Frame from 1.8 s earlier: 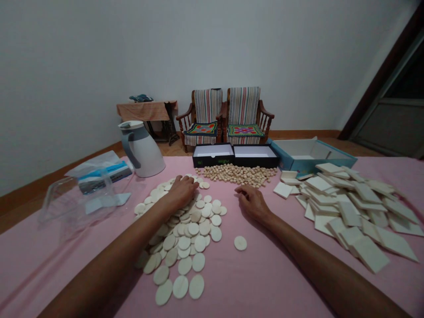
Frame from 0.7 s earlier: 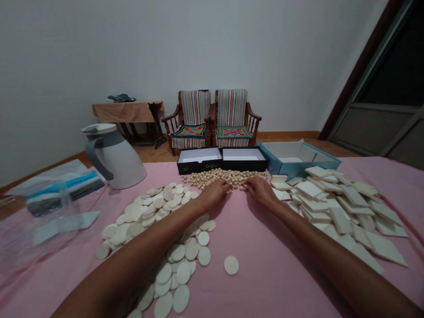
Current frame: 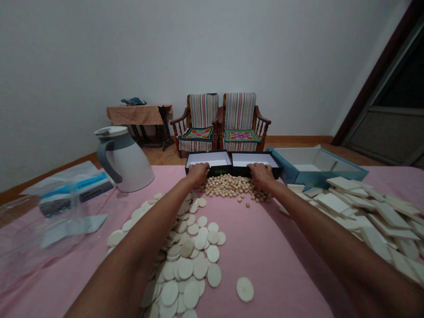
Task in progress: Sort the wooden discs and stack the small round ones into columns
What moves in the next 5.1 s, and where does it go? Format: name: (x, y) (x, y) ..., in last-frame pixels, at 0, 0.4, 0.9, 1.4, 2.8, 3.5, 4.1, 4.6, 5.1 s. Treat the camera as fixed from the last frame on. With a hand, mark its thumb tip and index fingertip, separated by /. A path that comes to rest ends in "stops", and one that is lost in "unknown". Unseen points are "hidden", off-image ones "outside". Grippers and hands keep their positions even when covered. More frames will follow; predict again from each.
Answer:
left hand: (210, 171)/(208, 166) (206, 170)/(208, 172) (200, 165)/(204, 163) (198, 190)/(198, 189) (181, 210)/(182, 204) (204, 251)/(208, 225) (201, 252)/(210, 231) (212, 253)/(216, 233) (216, 249)/(216, 238)
right hand: (254, 172)/(248, 167) (258, 173)/(248, 170) (255, 172)/(251, 166) (249, 206)/(248, 207) (204, 198)/(204, 199) (222, 239)/(214, 223) (226, 266)/(215, 233) (220, 259)/(222, 244) (221, 265)/(219, 248)

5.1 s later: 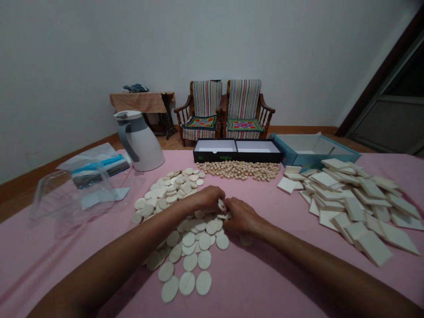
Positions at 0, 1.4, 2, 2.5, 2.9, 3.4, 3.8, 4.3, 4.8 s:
round wooden disc: (246, 239) (245, 238) (245, 237) (245, 237) (245, 237) (245, 235) (246, 233) (246, 233) (238, 206)
round wooden disc: hidden hidden (232, 239) (232, 239) (232, 239) (232, 239) (225, 232) hidden hidden
left hand: (222, 214)/(222, 206) (210, 313)/(237, 246) (220, 230)/(224, 223) (217, 215)/(211, 218) (197, 190)/(192, 189) (230, 231)/(239, 224) (223, 238)/(226, 235) (211, 208)/(212, 206) (202, 202)/(202, 206)
right hand: (226, 223)/(224, 213) (252, 244)/(239, 229) (259, 246)/(242, 237) (258, 245)/(243, 237) (258, 244)/(243, 236) (259, 243)/(244, 235) (257, 241)/(240, 234) (258, 241)/(240, 235) (241, 213)/(233, 205)

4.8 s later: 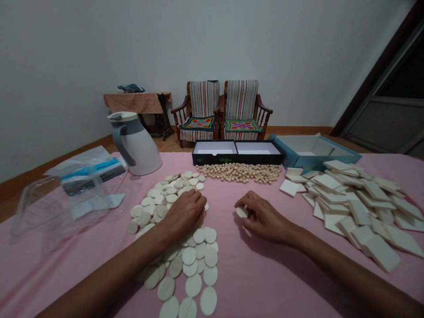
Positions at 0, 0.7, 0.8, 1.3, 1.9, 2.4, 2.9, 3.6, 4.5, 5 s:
round wooden disc: (241, 212) (214, 187) (214, 187) (215, 187) (216, 187) (215, 188) (215, 188) (215, 188) hidden hidden
round wooden disc: hidden hidden hidden hidden hidden (205, 204) (223, 199) (223, 199) (215, 187) (218, 185)
left hand: (203, 208)/(203, 212) (195, 215)/(197, 217) (195, 215)/(197, 217) (200, 211)/(204, 211) (180, 193)/(181, 192) (181, 195)/(184, 195) stops
right hand: (245, 219)/(237, 211) (214, 185)/(210, 184) (209, 191)/(203, 191) (208, 200)/(202, 200) (220, 189)/(214, 186) (212, 210)/(204, 205) (229, 191)/(226, 190) (224, 190)/(221, 189) (218, 191)/(214, 187) (218, 189)/(216, 185)

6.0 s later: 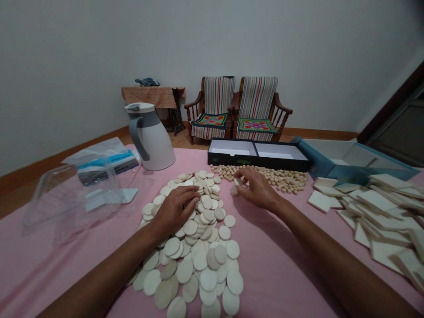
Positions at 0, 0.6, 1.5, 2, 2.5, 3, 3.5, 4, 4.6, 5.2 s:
round wooden disc: (229, 221) (229, 221) (229, 220) (234, 213) (236, 184) (234, 185) (235, 186) (235, 186) hidden hidden
round wooden disc: hidden hidden hidden hidden (220, 213) (220, 213) (220, 212) (235, 205) (250, 197) (251, 197)
left hand: (197, 200)/(201, 199) (197, 200)/(201, 199) (197, 200)/(202, 199) (198, 199)/(201, 198) (197, 199)/(201, 198) (197, 200)/(201, 199) (197, 200)/(201, 198) (197, 200)/(201, 197) (229, 191)/(238, 185) (236, 193)/(239, 187)
right hand: (240, 187)/(235, 181) (237, 192)/(233, 184) (237, 223)/(232, 215) (235, 218)/(228, 211) (238, 188)/(236, 183) (237, 187)/(236, 184) (224, 219)/(219, 211) (252, 195)/(249, 193) (253, 200)/(250, 197) (254, 201)/(251, 197)

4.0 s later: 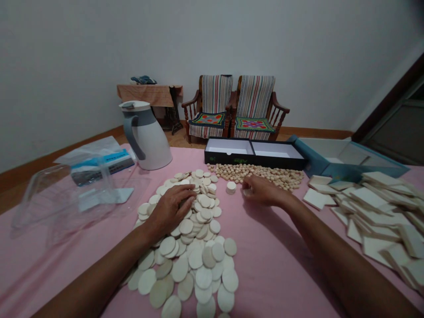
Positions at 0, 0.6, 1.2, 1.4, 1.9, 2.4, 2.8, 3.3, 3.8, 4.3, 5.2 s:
round wooden disc: (231, 204) (246, 196) stops
short stack of wooden discs: (231, 188) (232, 187) (231, 188) (236, 185) (244, 191) (244, 192) (243, 191) (229, 186) (227, 185) (227, 183) (227, 186)
left hand: (193, 199)/(197, 197) (226, 191)/(234, 185) (233, 192)/(236, 186) (241, 192)/(242, 182) (252, 202)/(252, 190) (250, 202)/(250, 190) (249, 201)/(250, 189) (228, 192)/(230, 189) (224, 192)/(230, 181) (225, 184)/(231, 180) (197, 200)/(197, 196)

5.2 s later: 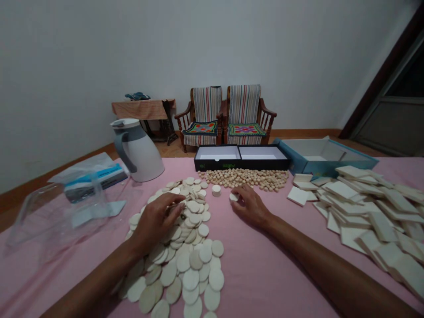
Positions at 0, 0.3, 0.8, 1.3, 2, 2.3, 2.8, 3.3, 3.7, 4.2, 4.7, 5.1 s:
round wooden disc: (234, 197) (218, 185) (214, 188) (214, 187) (214, 187) hidden hidden hidden hidden hidden hidden hidden
round wooden disc: hidden hidden hidden hidden (222, 208) (216, 183) (215, 186) hidden hidden hidden hidden hidden
round wooden disc: hidden hidden hidden hidden hidden hidden hidden hidden (199, 181) (211, 173) (215, 184) (216, 185)
left hand: (184, 206)/(185, 202) (168, 216)/(172, 211) (168, 218)/(172, 214) (167, 218)/(171, 215) stops
right hand: (236, 201)/(233, 197) (219, 187)/(217, 184) (210, 191)/(205, 188) (222, 202)/(219, 205) (225, 210)/(221, 207) (219, 186)/(216, 182) (216, 191)/(207, 188) (214, 191)/(210, 189) (205, 189)/(202, 185) (210, 177)/(208, 173) (218, 187)/(216, 184) (205, 204)/(201, 207)

